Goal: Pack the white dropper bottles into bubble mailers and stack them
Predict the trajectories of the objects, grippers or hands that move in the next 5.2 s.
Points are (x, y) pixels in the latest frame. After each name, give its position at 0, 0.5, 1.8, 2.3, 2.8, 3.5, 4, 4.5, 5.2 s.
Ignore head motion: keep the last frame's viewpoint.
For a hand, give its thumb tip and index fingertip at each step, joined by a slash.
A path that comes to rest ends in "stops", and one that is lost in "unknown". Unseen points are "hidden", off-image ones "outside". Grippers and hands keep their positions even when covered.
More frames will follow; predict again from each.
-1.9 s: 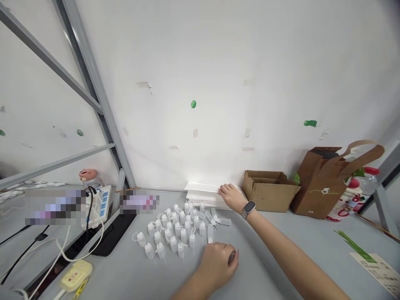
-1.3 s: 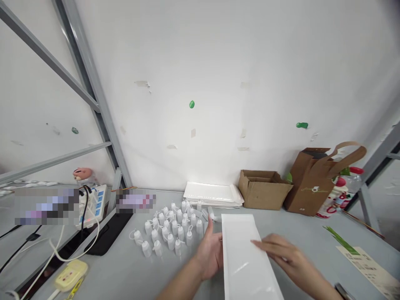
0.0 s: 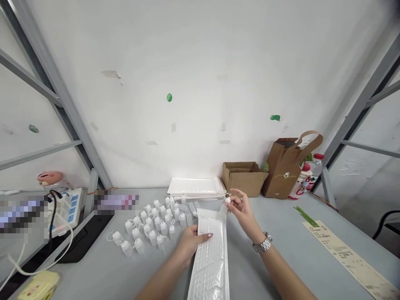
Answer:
white bubble mailer: (210, 258) (204, 258) (206, 255) (205, 254) (216, 267) (209, 256) (208, 256) (205, 256) (209, 266)
white dropper bottle: (224, 207) (221, 215) hidden hidden hidden hidden hidden hidden hidden
white dropper bottle: (198, 207) (198, 207) (198, 207) (198, 207) (198, 207) (221, 202) (218, 222) hidden hidden
left hand: (215, 234)/(212, 230) (215, 231)/(212, 228) (204, 218)/(208, 230) (203, 217)/(208, 227) (220, 237)/(217, 248) (209, 224)/(212, 232) (209, 221)/(214, 229) (207, 220)/(212, 226) (215, 231)/(215, 244)
right hand: (229, 202)/(232, 191) (221, 207)/(221, 210) (219, 212)/(221, 214) (216, 213)/(221, 225) (208, 202)/(207, 204) (219, 204)/(218, 205) (219, 223)/(216, 224) (210, 222)/(213, 232) (197, 209)/(197, 209)

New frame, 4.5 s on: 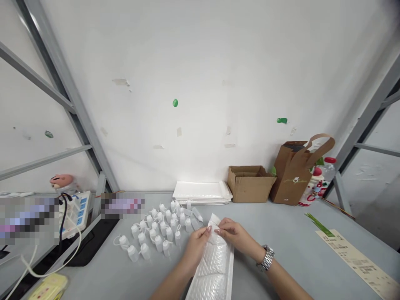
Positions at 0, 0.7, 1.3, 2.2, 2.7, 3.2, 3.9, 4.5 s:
white bubble mailer: (212, 264) (213, 277) (215, 264) (214, 264) (214, 277) (219, 264) (214, 271) (219, 251)
white dropper bottle: (198, 215) (198, 212) (222, 221) hidden hidden hidden hidden hidden
left hand: (213, 226)/(219, 232) (223, 238)/(222, 251) (214, 227)/(218, 238) (214, 226)/(219, 236) (221, 237)/(221, 234) (216, 230)/(216, 227) (214, 224)/(212, 239) (212, 222)/(213, 234)
right hand: (216, 228)/(220, 239) (202, 214)/(203, 214) (225, 217)/(225, 220) (218, 232)/(220, 235) (223, 222)/(223, 226) (223, 223)/(230, 231) (226, 227)/(221, 236) (222, 223)/(230, 232)

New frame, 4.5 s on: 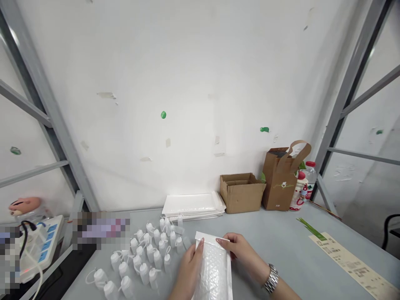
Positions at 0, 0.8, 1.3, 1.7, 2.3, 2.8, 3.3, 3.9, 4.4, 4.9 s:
white bubble mailer: (212, 273) (260, 217) (281, 225) stops
white bubble mailer: (193, 203) (193, 203) (193, 203) (193, 203) (195, 186) (219, 294) outside (222, 297) (213, 285) (210, 288)
white dropper bottle: (187, 242) (187, 242) (187, 242) (187, 242) (187, 242) (187, 242) (189, 248) (206, 215) (231, 217) (221, 233)
left hand: (206, 239)/(207, 252) (202, 239)/(212, 244) (205, 241)/(216, 252) (207, 242)/(218, 255) (207, 240)/(221, 257) (213, 255)/(222, 262) outside/(232, 281) (225, 291)/(223, 271) (213, 255)/(212, 251) (216, 259)/(212, 255)
right hand: (217, 238)/(226, 248) (284, 210)/(285, 212) (256, 231)/(260, 233) (217, 214)/(218, 208) (217, 191)/(214, 192) (249, 255)/(232, 251) (195, 240)/(194, 237) (203, 213)/(204, 213) (225, 218)/(225, 218) (222, 221)/(217, 231)

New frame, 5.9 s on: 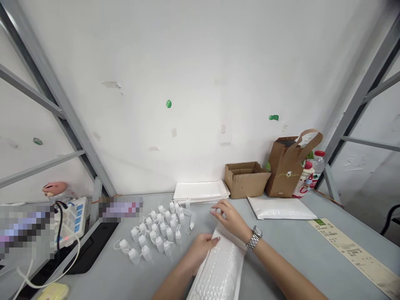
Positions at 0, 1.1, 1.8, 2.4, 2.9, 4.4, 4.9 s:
white bubble mailer: (220, 268) (215, 259) (211, 258) (213, 262) (212, 256) (212, 258) (212, 259)
white dropper bottle: (192, 222) (220, 218) hidden hidden hidden hidden hidden
white dropper bottle: (188, 204) (188, 204) (188, 204) (187, 204) (211, 208) hidden hidden
left hand: (223, 237)/(220, 248) (212, 224)/(216, 226) (209, 223)/(212, 227) (210, 224)/(211, 230) (206, 221)/(210, 230) unknown
right hand: (211, 213)/(209, 212) (219, 210)/(218, 204) (213, 216)/(221, 227) (191, 201)/(191, 197) (212, 201)/(211, 204) (212, 219)/(208, 221) (211, 220)/(216, 229)

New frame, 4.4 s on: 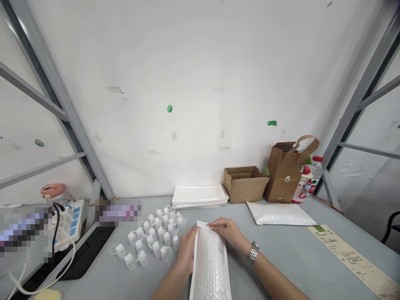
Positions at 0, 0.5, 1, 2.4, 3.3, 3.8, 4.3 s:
white bubble mailer: (210, 265) (210, 265) (270, 204) (283, 212) stops
white bubble mailer: (199, 194) (199, 194) (199, 194) (199, 194) (224, 251) (227, 258) hidden
white dropper bottle: (176, 242) (176, 242) (176, 242) (176, 242) (176, 242) (175, 241) (184, 234)
right hand: (210, 224)/(207, 226) (210, 225)/(214, 234) (287, 197)/(286, 197) (207, 199)/(209, 196) (235, 226)/(228, 224) (174, 236)/(170, 237) (191, 228)/(189, 231)

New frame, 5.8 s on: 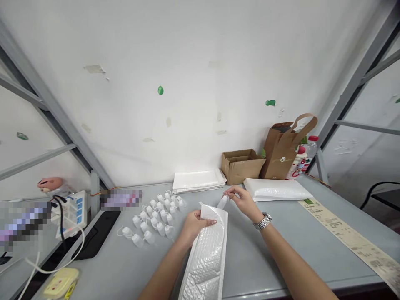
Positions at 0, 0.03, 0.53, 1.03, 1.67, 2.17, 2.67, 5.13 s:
white bubble mailer: (206, 254) (206, 254) (204, 253) (203, 249) (204, 247) (212, 257) (212, 255) (211, 246)
white dropper bottle: (181, 203) (181, 203) (181, 203) (181, 203) (181, 203) (181, 203) (179, 204) (189, 198)
left hand: (218, 222)/(213, 217) (218, 222)/(213, 217) (212, 211)/(212, 213) (213, 214)/(210, 211) (205, 206)/(208, 211) (210, 218)/(210, 212) (211, 218)/(209, 213) (207, 209)/(206, 210)
right hand: (227, 192)/(225, 195) (227, 192)/(225, 196) (225, 192)/(224, 195) (224, 192)/(223, 196) (213, 206)/(217, 214) (177, 202)/(179, 197) (181, 200)/(181, 202) (198, 188)/(198, 191)

